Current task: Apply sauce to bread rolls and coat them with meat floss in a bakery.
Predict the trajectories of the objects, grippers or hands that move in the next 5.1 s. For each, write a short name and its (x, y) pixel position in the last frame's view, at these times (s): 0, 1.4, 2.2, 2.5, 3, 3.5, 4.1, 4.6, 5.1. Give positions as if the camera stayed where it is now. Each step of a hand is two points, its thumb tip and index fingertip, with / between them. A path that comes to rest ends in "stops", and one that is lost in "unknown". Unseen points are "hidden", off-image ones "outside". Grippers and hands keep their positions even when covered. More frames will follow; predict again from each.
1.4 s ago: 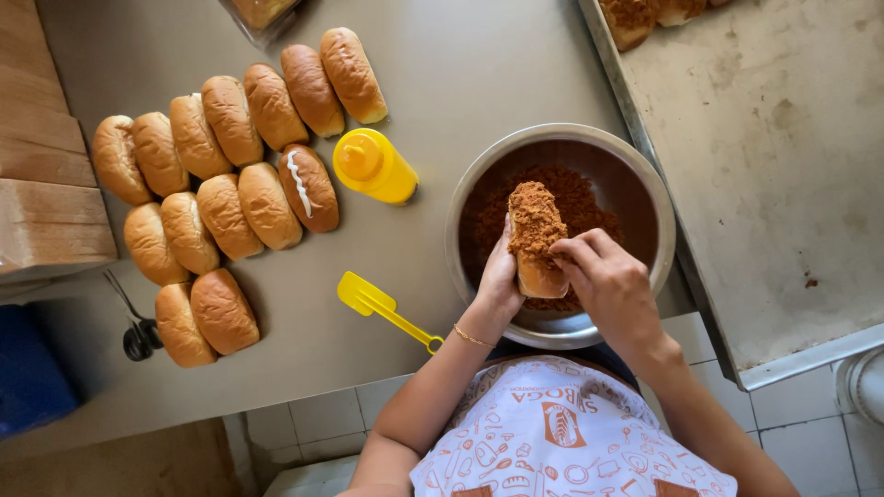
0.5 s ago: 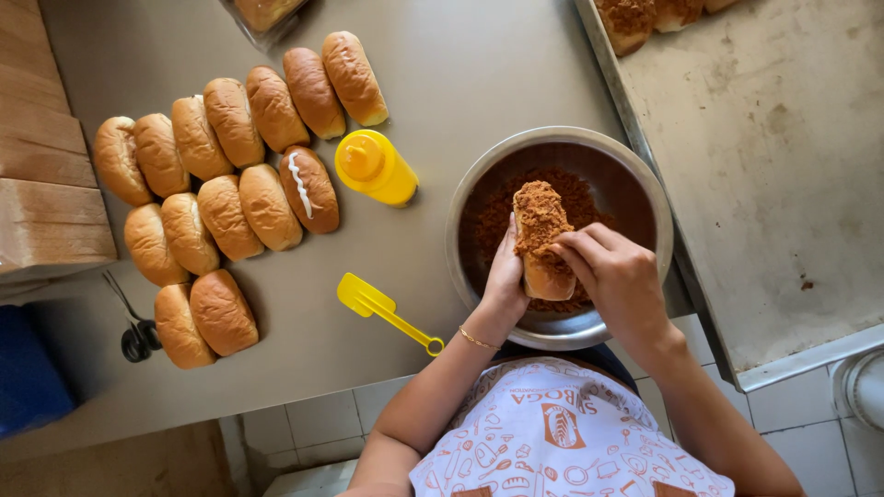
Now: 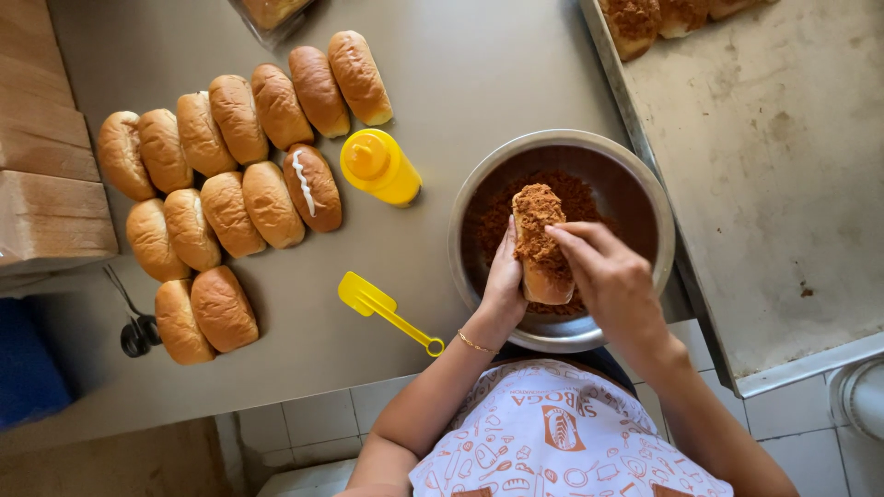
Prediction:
floss-coated bread roll: (543, 244) (539, 235) (533, 232) (533, 232) (528, 229) (538, 235) (545, 250) (526, 240) (518, 233)
left hand: (510, 222)/(527, 211) (507, 221)/(521, 208) (501, 219)/(513, 205) (500, 219)/(513, 204) (497, 213)/(513, 201) (506, 218)/(524, 205) (502, 220)/(524, 212) (469, 222)/(491, 219) (497, 218)/(525, 219)
right hand: (564, 248)/(544, 234) (548, 267)/(536, 257) (542, 265)/(534, 258) (537, 273)/(538, 264) (540, 272)/(537, 267) (521, 272)/(552, 228) (535, 237)/(574, 185) (588, 220)/(597, 194) (571, 278)/(563, 266)

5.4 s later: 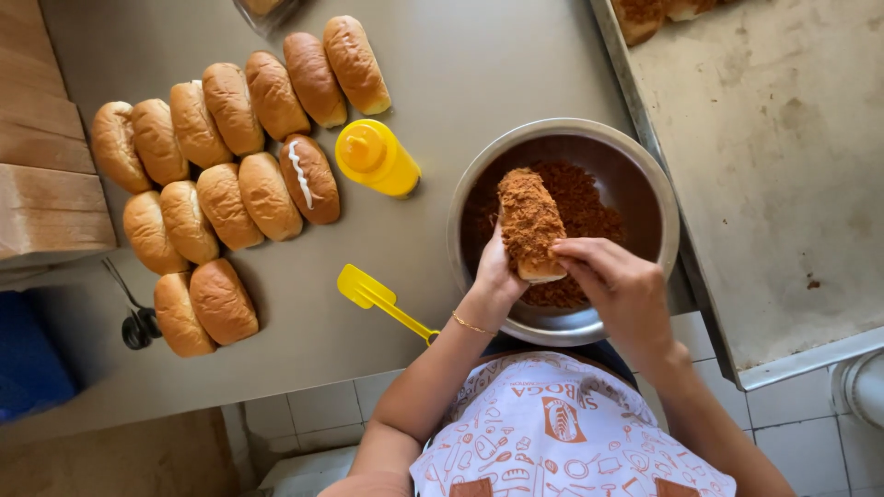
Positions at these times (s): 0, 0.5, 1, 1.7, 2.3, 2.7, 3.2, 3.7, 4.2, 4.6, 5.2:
floss-coated bread roll: (532, 225) (537, 225) (537, 227) (536, 225) (534, 224) (537, 225) (550, 241) (554, 247) (545, 236) (541, 229) (531, 234)
left hand: (502, 207)/(534, 210) (499, 204)/(538, 209) (495, 205)/(531, 210) (502, 204)/(531, 206) (500, 204)/(524, 200) (503, 209)/(522, 197) (519, 219)/(530, 204) (523, 221)/(532, 209) (513, 228)/(524, 216) (471, 224)/(483, 215) (478, 225)/(491, 216)
right hand: (563, 261)/(551, 252) (549, 264)/(543, 256) (569, 255)/(554, 252) (547, 259)/(536, 253) (556, 258)/(549, 252) (545, 257)/(544, 250) (529, 254)/(559, 210) (536, 234)/(568, 174) (529, 259)/(557, 194) (567, 277)/(578, 255) (553, 275)/(551, 266)

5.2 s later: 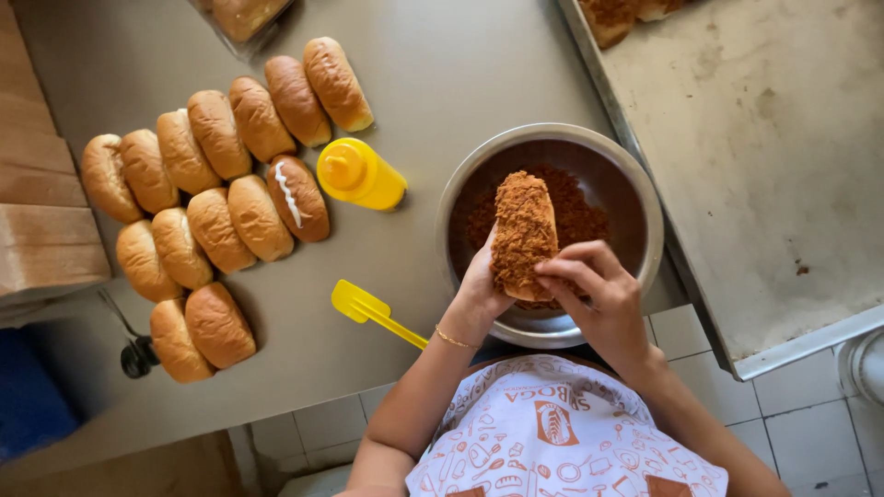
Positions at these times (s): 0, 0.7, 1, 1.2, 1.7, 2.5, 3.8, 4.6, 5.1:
floss-coated bread roll: (525, 236) (527, 243) (522, 251) (522, 252) (515, 255) (515, 255) (531, 275) stops
left hand: (471, 230)/(484, 221) (471, 234)/(485, 224) (471, 239)/(484, 229) (504, 250)/(519, 236) (500, 243)/(515, 228) (498, 238)/(516, 224) (515, 245)/(527, 234) (519, 241)/(529, 232) (527, 236)/(533, 229)
right hand: (542, 277)/(539, 269) (539, 256)/(586, 216) (536, 248)/(580, 205) (538, 234)/(579, 193) (552, 283)/(548, 242) (580, 250)/(575, 247) (563, 203)/(558, 204) (546, 232)/(527, 178) (532, 238)/(508, 193)

